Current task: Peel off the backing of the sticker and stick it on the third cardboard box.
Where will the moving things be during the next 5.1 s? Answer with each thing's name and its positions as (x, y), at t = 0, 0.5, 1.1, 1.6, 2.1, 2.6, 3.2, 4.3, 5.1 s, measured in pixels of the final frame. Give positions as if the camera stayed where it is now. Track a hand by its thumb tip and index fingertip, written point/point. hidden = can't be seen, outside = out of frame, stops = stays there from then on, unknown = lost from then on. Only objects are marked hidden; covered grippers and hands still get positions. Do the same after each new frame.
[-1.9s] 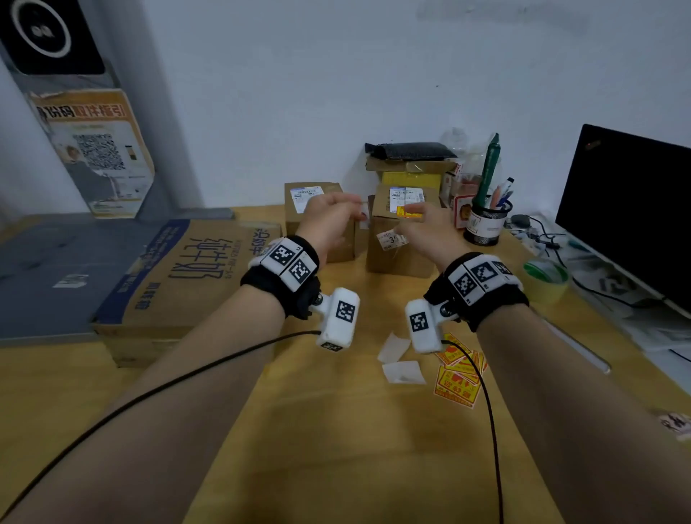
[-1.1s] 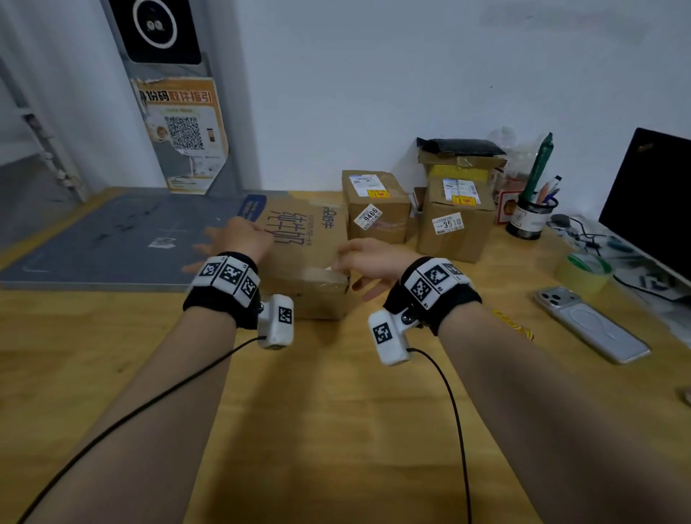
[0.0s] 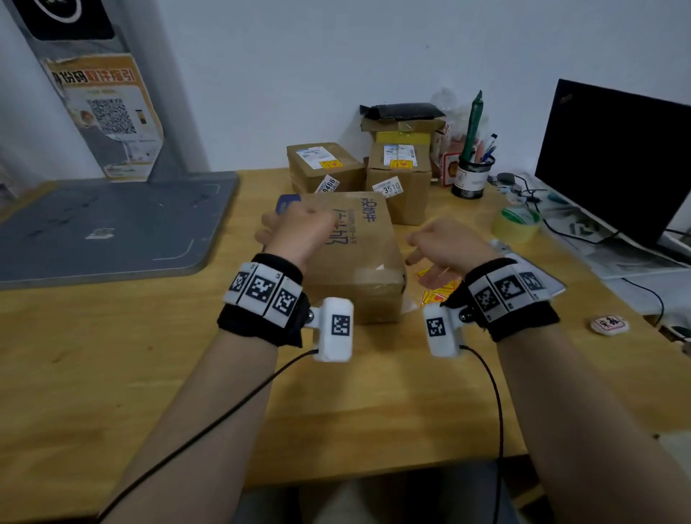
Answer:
yellow and red fragile sticker: hidden (433, 278) (429, 274) (426, 273) (426, 259) (412, 206) (418, 220) (353, 198) (332, 200)
left hand: (336, 215)/(322, 212) (399, 222)/(402, 225) (388, 220)/(389, 219) (389, 221)/(390, 220) (387, 220)/(389, 221) (392, 198)/(394, 195) (405, 209)/(404, 203) (345, 195)/(341, 194) (327, 202)/(326, 195)
right hand: (407, 238)/(410, 245) (425, 278)/(454, 270) (423, 285)/(448, 273) (423, 286)/(443, 271) (419, 276)/(443, 271) (400, 214)/(404, 221) (402, 232)/(414, 238) (367, 190)/(366, 199) (342, 188)/(337, 196)

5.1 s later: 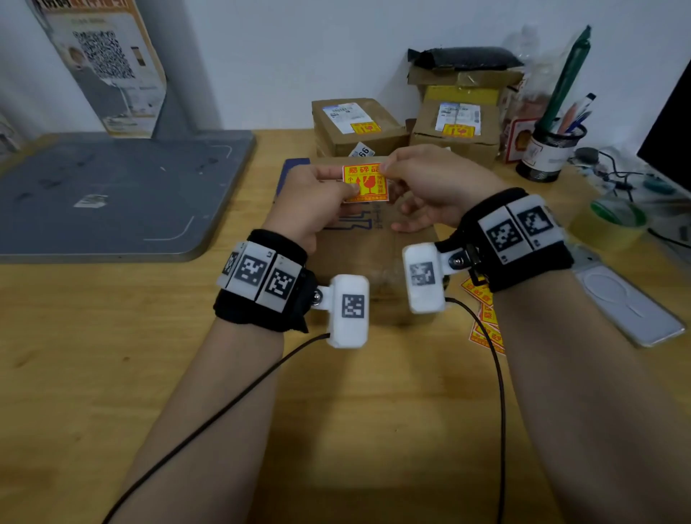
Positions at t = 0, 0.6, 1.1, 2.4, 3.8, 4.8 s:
yellow and red fragile sticker: (365, 183) (350, 183) (350, 179) (350, 178) (353, 182) (354, 183)
left hand: (358, 186)/(357, 175) (357, 166)/(352, 157) (357, 165)/(351, 157) (356, 165)/(357, 157) (361, 170)/(367, 162) (363, 168)/(367, 162)
right hand: (380, 167)/(373, 178) (362, 172)/(359, 186) (371, 166)/(361, 180) (375, 165)/(366, 175) (377, 167)/(365, 179) (371, 166)/(362, 184)

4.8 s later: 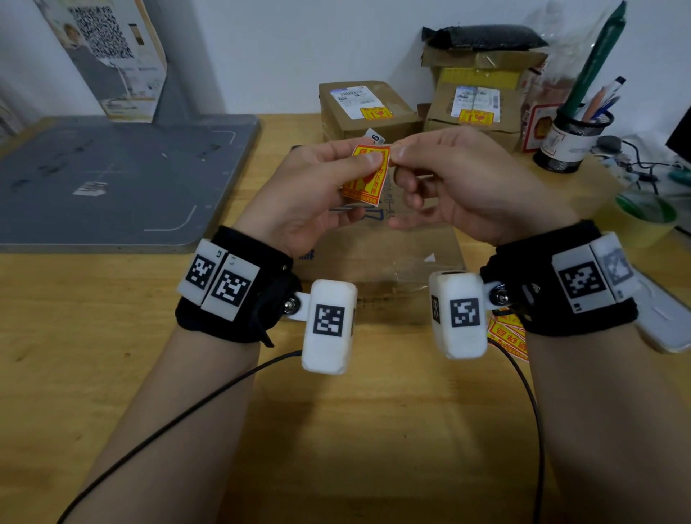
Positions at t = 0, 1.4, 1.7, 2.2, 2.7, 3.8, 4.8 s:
yellow and red fragile sticker: (366, 174) (354, 145) (355, 150) (368, 157) (376, 213) (362, 245) (363, 248)
white sticker backing paper: hidden (409, 131) (440, 126) (443, 147) (469, 234) hidden hidden
left hand: (377, 158)/(381, 151) (319, 153)/(337, 137) (319, 131)/(343, 132) (351, 162)/(365, 145) (361, 206)/(387, 174) (359, 226)/(359, 231) (353, 236)/(341, 250)
right hand: (385, 156)/(375, 175) (435, 127)/(431, 135) (455, 128)/(431, 134) (445, 132)/(440, 136) (372, 182)/(381, 190) (369, 231)/(375, 230) (380, 244)/(395, 263)

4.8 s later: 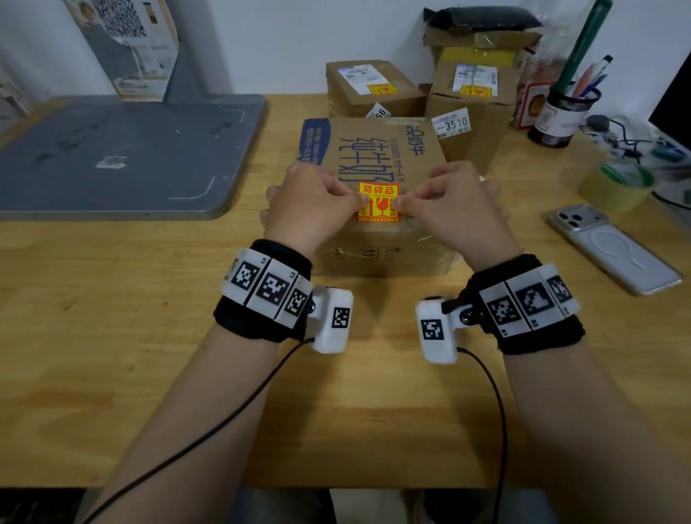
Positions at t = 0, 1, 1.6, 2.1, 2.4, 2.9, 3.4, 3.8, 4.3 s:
cardboard milk box with blue print: (373, 197) (373, 197) (373, 197) (373, 197) (373, 197) (373, 197) (373, 197) (377, 197) (349, 179)
yellow and red fragile sticker: (378, 202) (378, 206) (374, 211) (374, 211) (374, 211) (374, 211) (374, 211) (383, 210) (351, 188)
left hand: (369, 193)/(358, 204) (348, 193)/(346, 180) (352, 200)/(347, 186) (353, 205)/(348, 192) (350, 204)/(347, 188) (350, 204)/(345, 187) (344, 206)/(346, 187) (311, 197)/(302, 165) (313, 184)/(291, 160)
right hand: (393, 199)/(407, 214) (409, 160)/(376, 190) (376, 181)/(372, 217) (383, 192)/(400, 232) (382, 190)/(388, 223) (410, 191)/(393, 225) (419, 191)/(391, 222) (445, 211)/(443, 194) (395, 207)/(398, 181)

